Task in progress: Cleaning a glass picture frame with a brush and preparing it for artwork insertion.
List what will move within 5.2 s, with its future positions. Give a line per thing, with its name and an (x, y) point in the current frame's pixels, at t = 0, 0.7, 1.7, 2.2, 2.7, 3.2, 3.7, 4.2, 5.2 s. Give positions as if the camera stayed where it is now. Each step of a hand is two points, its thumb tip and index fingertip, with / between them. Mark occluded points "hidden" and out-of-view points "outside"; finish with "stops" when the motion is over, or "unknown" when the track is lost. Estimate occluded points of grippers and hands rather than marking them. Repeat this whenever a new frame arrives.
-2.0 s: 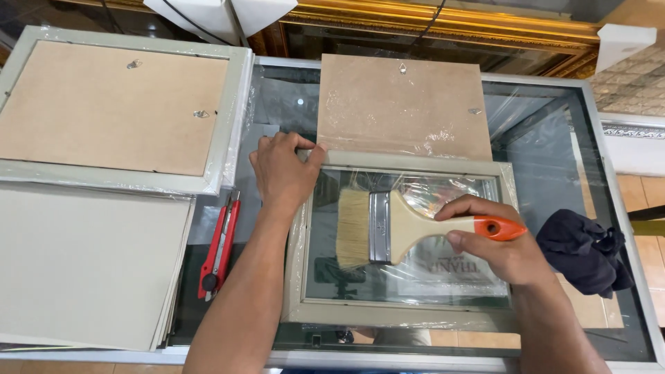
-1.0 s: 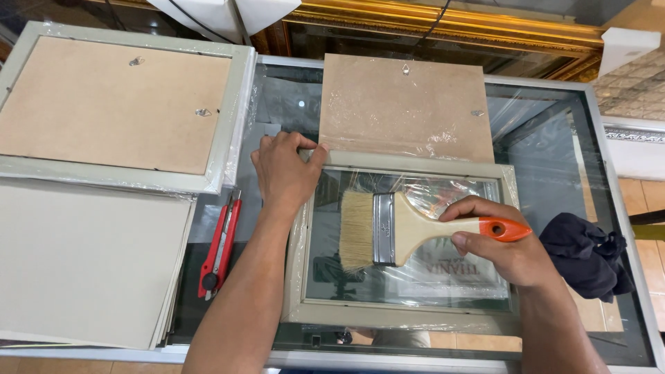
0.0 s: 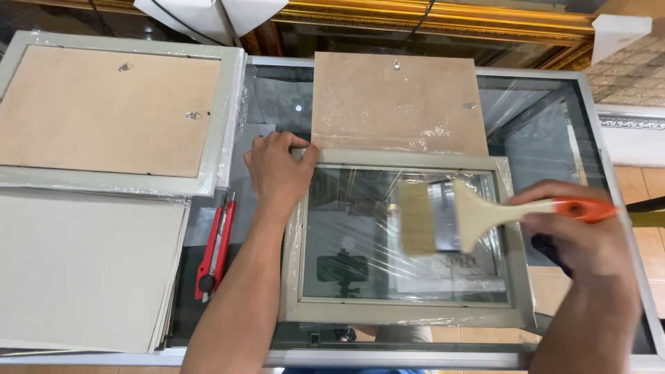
wide paintbrush with orange-tipped handle: (483, 215) (447, 224) (561, 209) (447, 209) (426, 208) (382, 221) (386, 194) (413, 195) (500, 196)
right hand: (535, 225)/(515, 203) (493, 237)/(476, 218) (626, 212)/(609, 196) (491, 221)/(477, 201) (461, 225)/(453, 204) (412, 233)/(404, 212) (418, 210)/(409, 187) (447, 202)/(440, 184) (559, 200)/(548, 184)

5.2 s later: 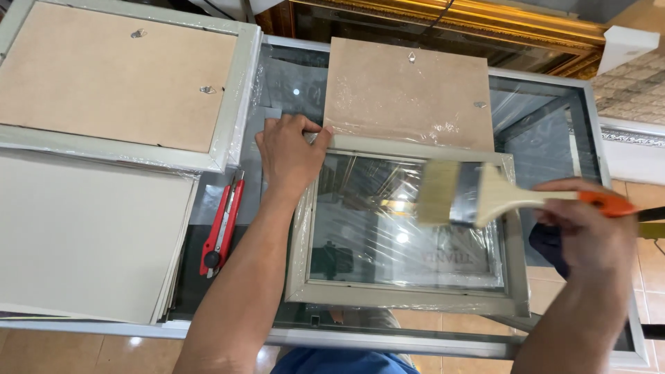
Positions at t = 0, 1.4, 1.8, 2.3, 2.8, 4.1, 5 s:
wide paintbrush with orange-tipped handle: (504, 196) (395, 247) (568, 244) (461, 210) (434, 206) (553, 199) (474, 200)
right hand: (560, 203)/(551, 188) (435, 260)/(427, 240) (632, 243)/(622, 232) (507, 220)/(495, 197) (474, 215)/(464, 201) (610, 209)/(597, 195) (519, 212)/(504, 192)

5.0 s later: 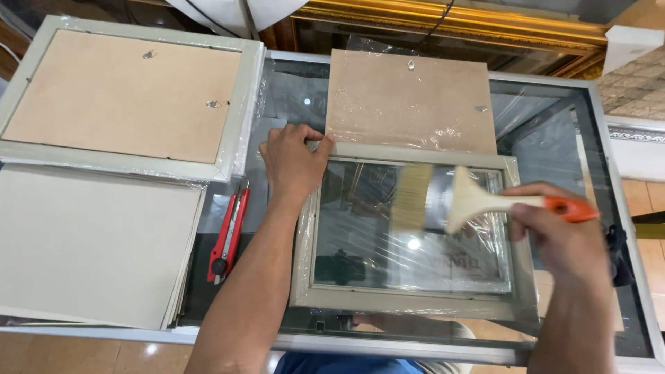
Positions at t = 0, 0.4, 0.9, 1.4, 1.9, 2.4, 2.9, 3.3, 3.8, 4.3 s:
wide paintbrush with orange-tipped handle: (478, 202) (492, 210) (528, 195) (544, 238) (513, 192) (511, 193) (512, 191) (529, 193) (490, 206) (453, 188)
right hand: (523, 212)/(508, 193) (548, 217)/(533, 198) (529, 201)/(528, 184) (550, 220)/(545, 222) (510, 203)/(524, 185) (510, 206)/(522, 188) (514, 203)/(524, 188) (538, 200)/(547, 188) (482, 223)/(488, 194) (449, 194)/(440, 186)

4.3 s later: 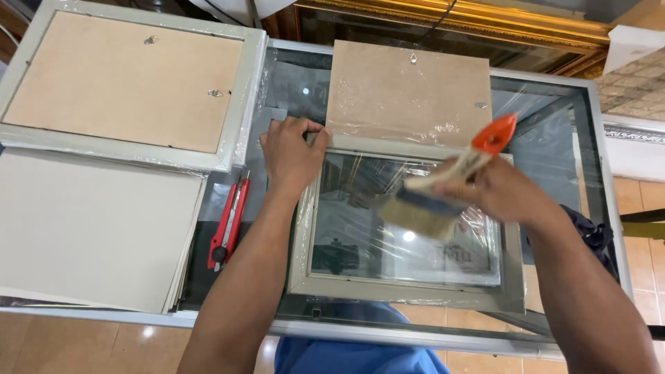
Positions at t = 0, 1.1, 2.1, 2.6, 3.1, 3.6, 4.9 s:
wide paintbrush with orange-tipped handle: (447, 182) (359, 239) (391, 218) (400, 211) (466, 186) (300, 171) (410, 185)
left hand: (325, 133)/(322, 136) (314, 126)/(315, 121) (391, 228)/(413, 203) (402, 226)/(421, 207) (471, 182)/(460, 196) (310, 181)/(310, 169) (424, 199)/(426, 180)
right hand: (443, 188)/(435, 179) (357, 242)/(344, 227) (485, 173)/(486, 152) (485, 159)/(478, 156) (506, 160)/(498, 158) (492, 163)/(490, 163) (509, 169)/(491, 156)

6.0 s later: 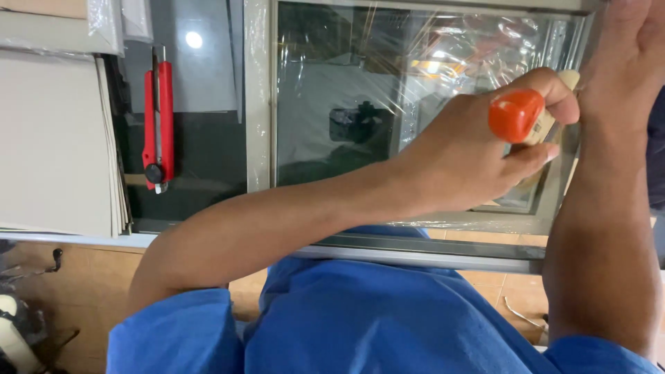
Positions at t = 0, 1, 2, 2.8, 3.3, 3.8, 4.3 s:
wide paintbrush with orange-tipped handle: (538, 123) (467, 157) outside (405, 40) (487, 63) (513, 137) (563, 137)
left hand: (544, 154)/(561, 112) (457, 189)/(482, 162) outside outside (477, 73)/(507, 40) (500, 155)/(525, 143) (553, 166)/(576, 145)
right hand: outside outside outside outside outside (590, 7)/outside (595, 19)/(606, 21)

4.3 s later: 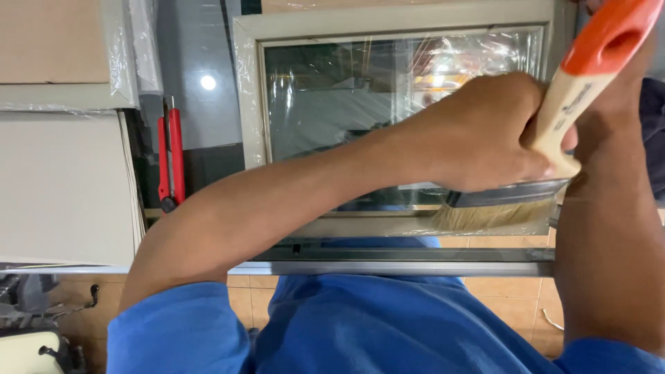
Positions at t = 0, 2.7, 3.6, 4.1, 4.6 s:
wide paintbrush with orange-tipped handle: (545, 148) (463, 185) (234, 211) (332, 20) (401, 22)
left hand: (538, 176)/(560, 154) (482, 206)/(472, 183) (258, 232)/(259, 195) (321, 72)/(339, 54) (400, 49)/(378, 53)

